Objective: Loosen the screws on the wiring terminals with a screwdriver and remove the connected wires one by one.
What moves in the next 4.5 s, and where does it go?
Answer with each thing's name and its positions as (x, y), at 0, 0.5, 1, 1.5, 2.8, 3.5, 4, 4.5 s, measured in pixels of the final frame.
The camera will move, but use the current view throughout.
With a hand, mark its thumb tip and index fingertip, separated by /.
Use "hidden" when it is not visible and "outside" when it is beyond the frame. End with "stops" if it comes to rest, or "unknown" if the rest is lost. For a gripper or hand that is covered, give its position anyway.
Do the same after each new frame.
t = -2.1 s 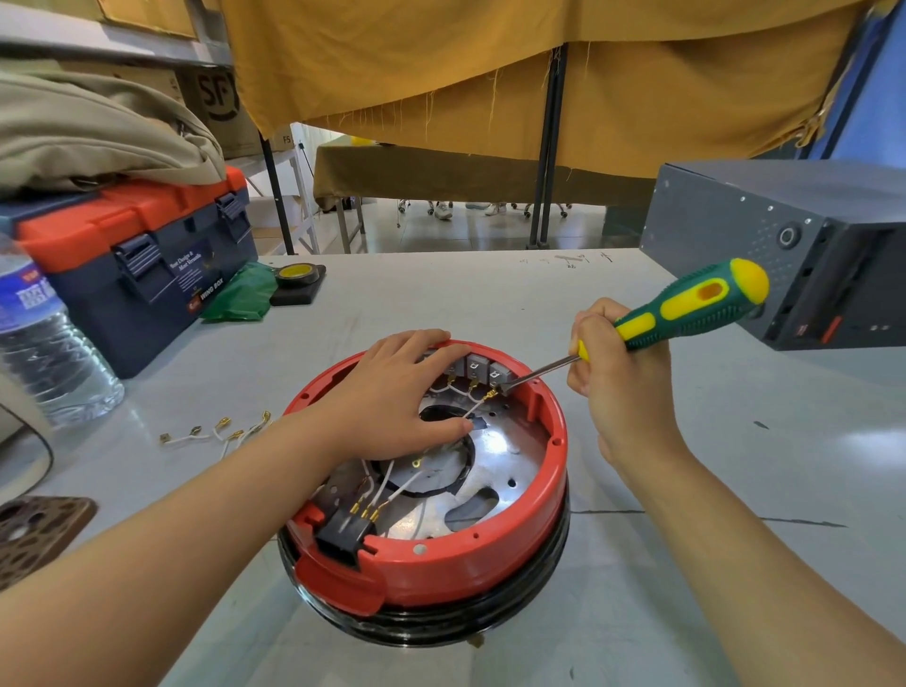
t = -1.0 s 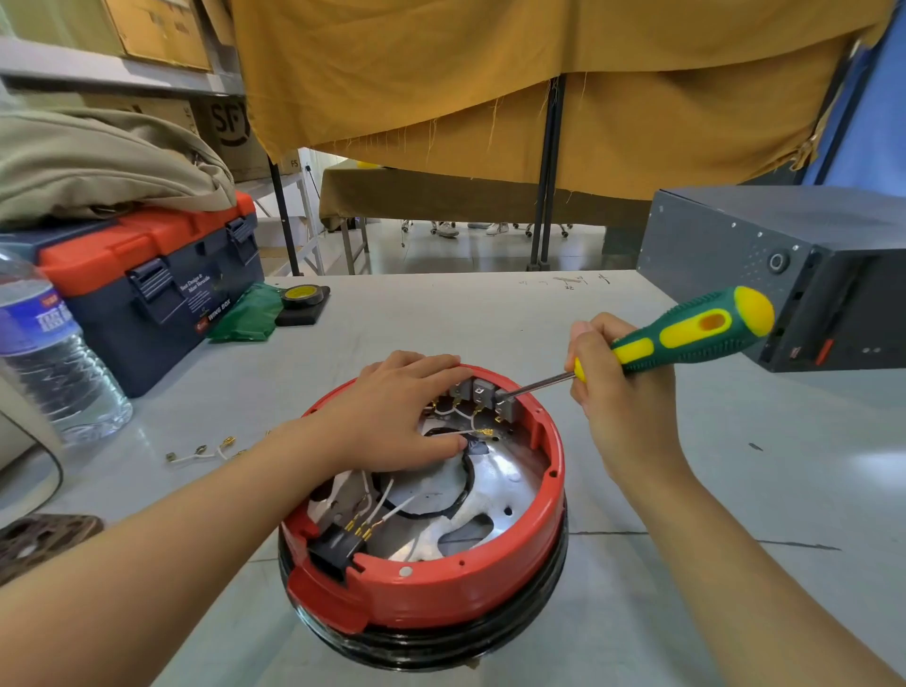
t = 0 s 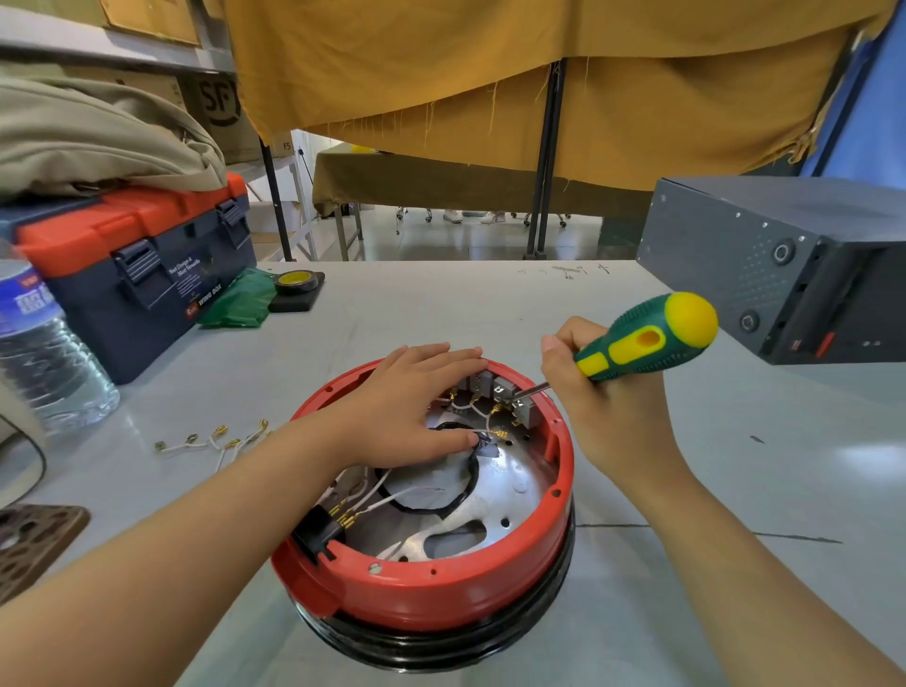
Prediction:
green and yellow screwdriver: (604, 360) (634, 338) (601, 366) (611, 355) (641, 336) (619, 344) (621, 342) (604, 370)
right hand: (548, 337)/(567, 377) (568, 331)/(585, 369) (542, 343)/(568, 379) (555, 339)/(565, 377) (576, 333)/(587, 368) (559, 339)/(575, 372) (559, 340)/(575, 377) (544, 357)/(558, 385)

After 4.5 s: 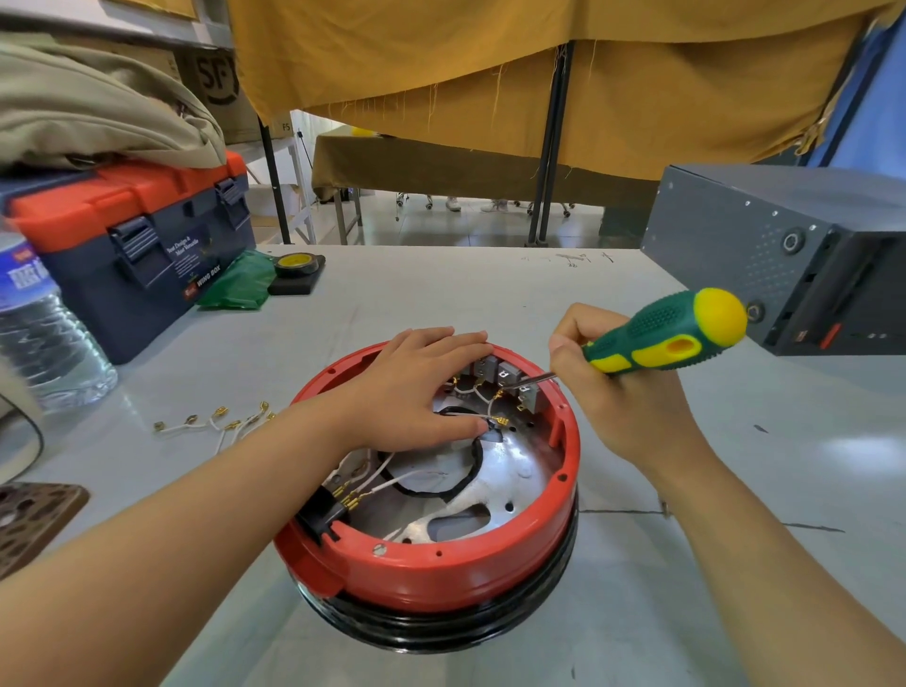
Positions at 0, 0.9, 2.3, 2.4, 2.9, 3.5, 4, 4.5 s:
green and yellow screwdriver: (614, 354) (605, 370) (624, 327) (608, 337) (636, 317) (639, 320) (592, 334) (624, 312)
right hand: (554, 341)/(567, 369) (532, 359)/(553, 384) (573, 309)/(577, 354) (553, 315)/(571, 361) (576, 308)/(591, 350) (578, 314)/(582, 355) (542, 314)/(573, 360) (567, 307)/(573, 347)

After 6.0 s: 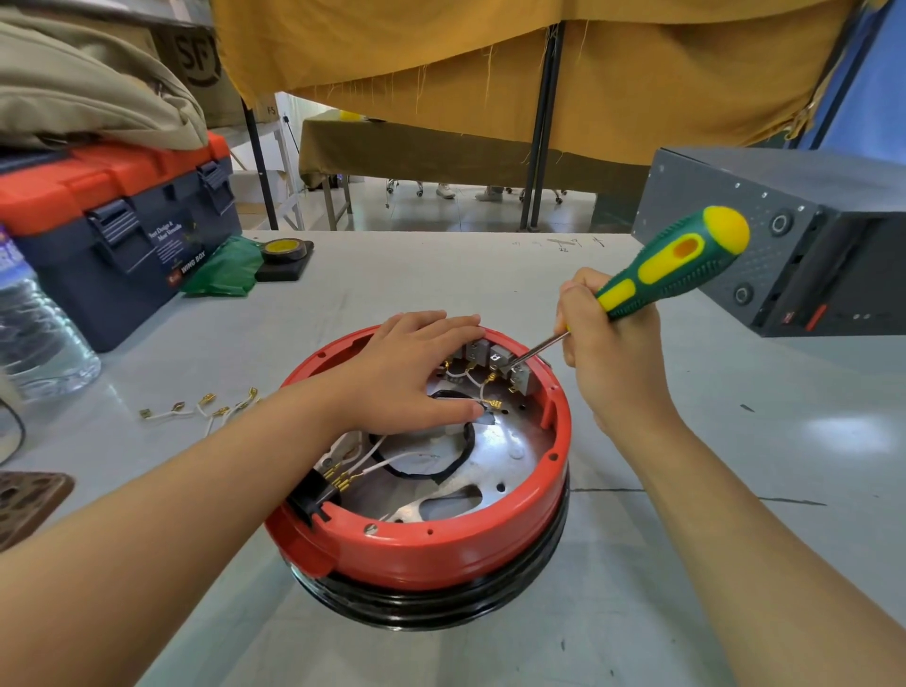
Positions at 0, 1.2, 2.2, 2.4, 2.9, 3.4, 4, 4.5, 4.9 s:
green and yellow screwdriver: (623, 295) (611, 303) (634, 308) (637, 305) (633, 299) (579, 307) (626, 278) (581, 309) (612, 306)
left hand: (483, 405)/(491, 320) (470, 384)/(490, 375) (470, 389)/(491, 375) (469, 389)/(489, 374) (467, 386)/(486, 376) (465, 391)/(486, 372) (466, 394)/(487, 370) stops
right hand: (562, 293)/(571, 329) (560, 289)/(566, 333) (571, 298)/(576, 335) (573, 296)/(580, 335) (576, 286)/(572, 333) (531, 278)/(553, 337) (564, 280)/(566, 320) (532, 288)/(562, 340) (555, 295)/(562, 339)

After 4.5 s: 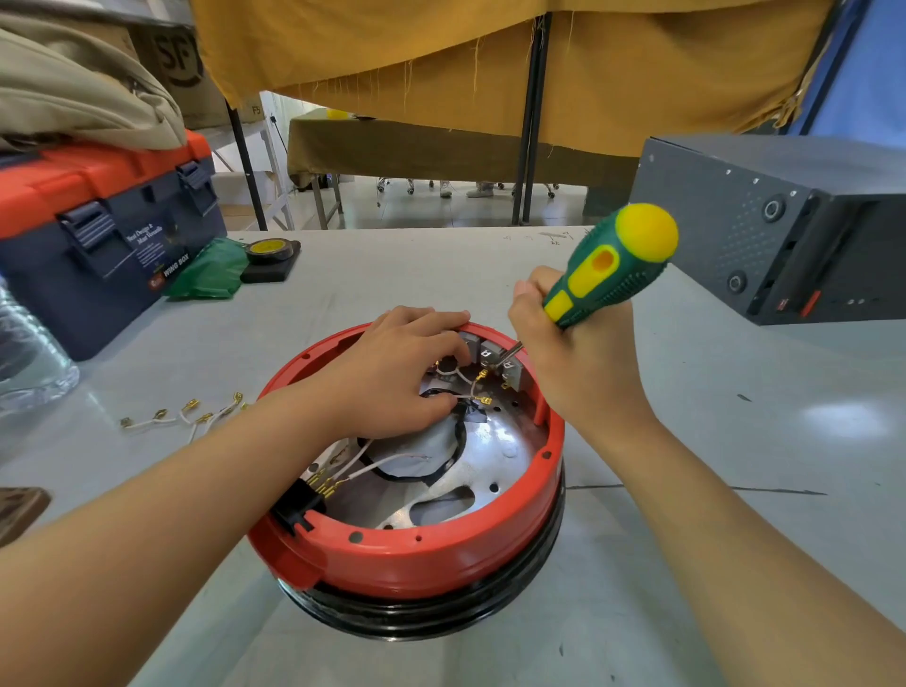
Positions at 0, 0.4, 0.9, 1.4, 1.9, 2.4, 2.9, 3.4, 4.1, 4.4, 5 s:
green and yellow screwdriver: (571, 300) (603, 296) (616, 288) (614, 290) (632, 284) (593, 297) (609, 292) (570, 307) (622, 278) (626, 280) (614, 290)
left hand: (454, 392)/(474, 358) (454, 394)/(476, 361) (456, 395)/(475, 362) (455, 392)/(469, 355) (482, 330)/(502, 326) (481, 327)/(510, 332) (482, 326)/(509, 323) (483, 327)/(508, 337) (482, 324)/(512, 326) (482, 326)/(510, 327) (448, 349)/(475, 317)
right hand: (520, 280)/(552, 333) (544, 287)/(553, 332) (551, 286)/(564, 325) (549, 286)/(563, 332) (561, 275)/(576, 318) (536, 284)/(566, 333) (550, 283)/(564, 329) (518, 284)/(551, 339) (559, 282)/(570, 318) (560, 280)/(567, 322) (553, 276)/(563, 320)

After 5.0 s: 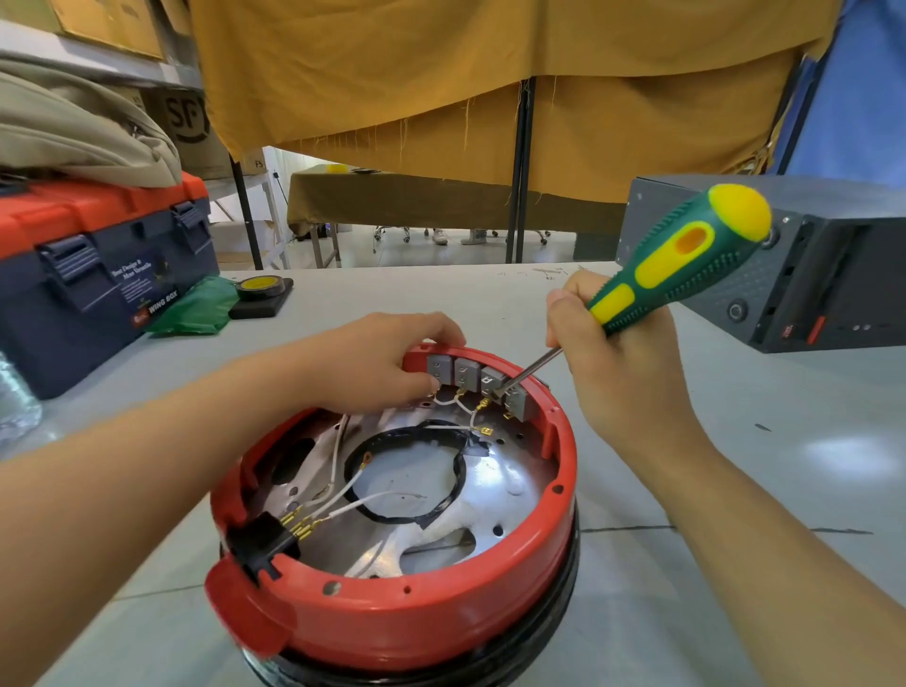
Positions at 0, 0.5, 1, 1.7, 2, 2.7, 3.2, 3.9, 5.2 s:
green and yellow screwdriver: (620, 303) (624, 302) (637, 305) (624, 308) (644, 304) (643, 297) (631, 322) (625, 296) (637, 282)
round red and black appliance base: (395, 513) (410, 525) stops
right hand: (554, 290)/(565, 339) (554, 295)/(569, 340) (562, 312)/(575, 350) (550, 315)/(558, 354) (566, 314)/(575, 350) (535, 330)/(576, 329) (553, 343)/(559, 338) (562, 286)/(568, 316) (581, 267)/(595, 311)

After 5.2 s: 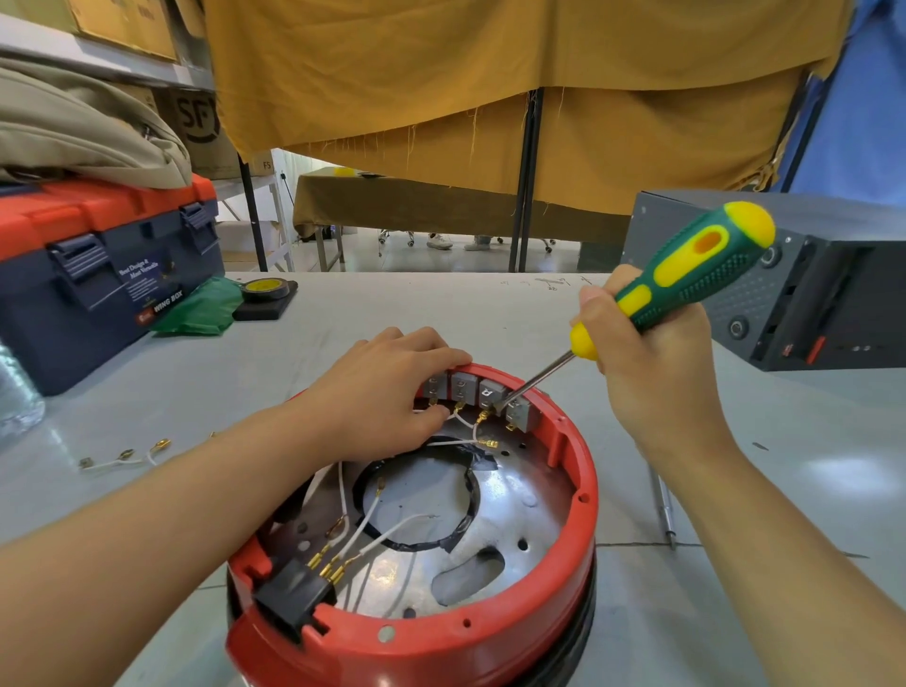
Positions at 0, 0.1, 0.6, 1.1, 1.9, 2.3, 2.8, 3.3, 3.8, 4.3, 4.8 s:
green and yellow screwdriver: (638, 302) (642, 300) (636, 306) (613, 313) (640, 305) (620, 320) (595, 323) (629, 280) (622, 309) (611, 323) (639, 284)
right hand: (584, 285)/(596, 329) (584, 286)/(598, 328) (581, 290)/(582, 337) (553, 304)/(575, 346) (584, 288)/(594, 339) (563, 306)/(574, 352) (539, 307)/(560, 359) (567, 272)/(596, 313) (569, 286)/(578, 343) (545, 317)/(572, 351) (580, 279)/(602, 316)

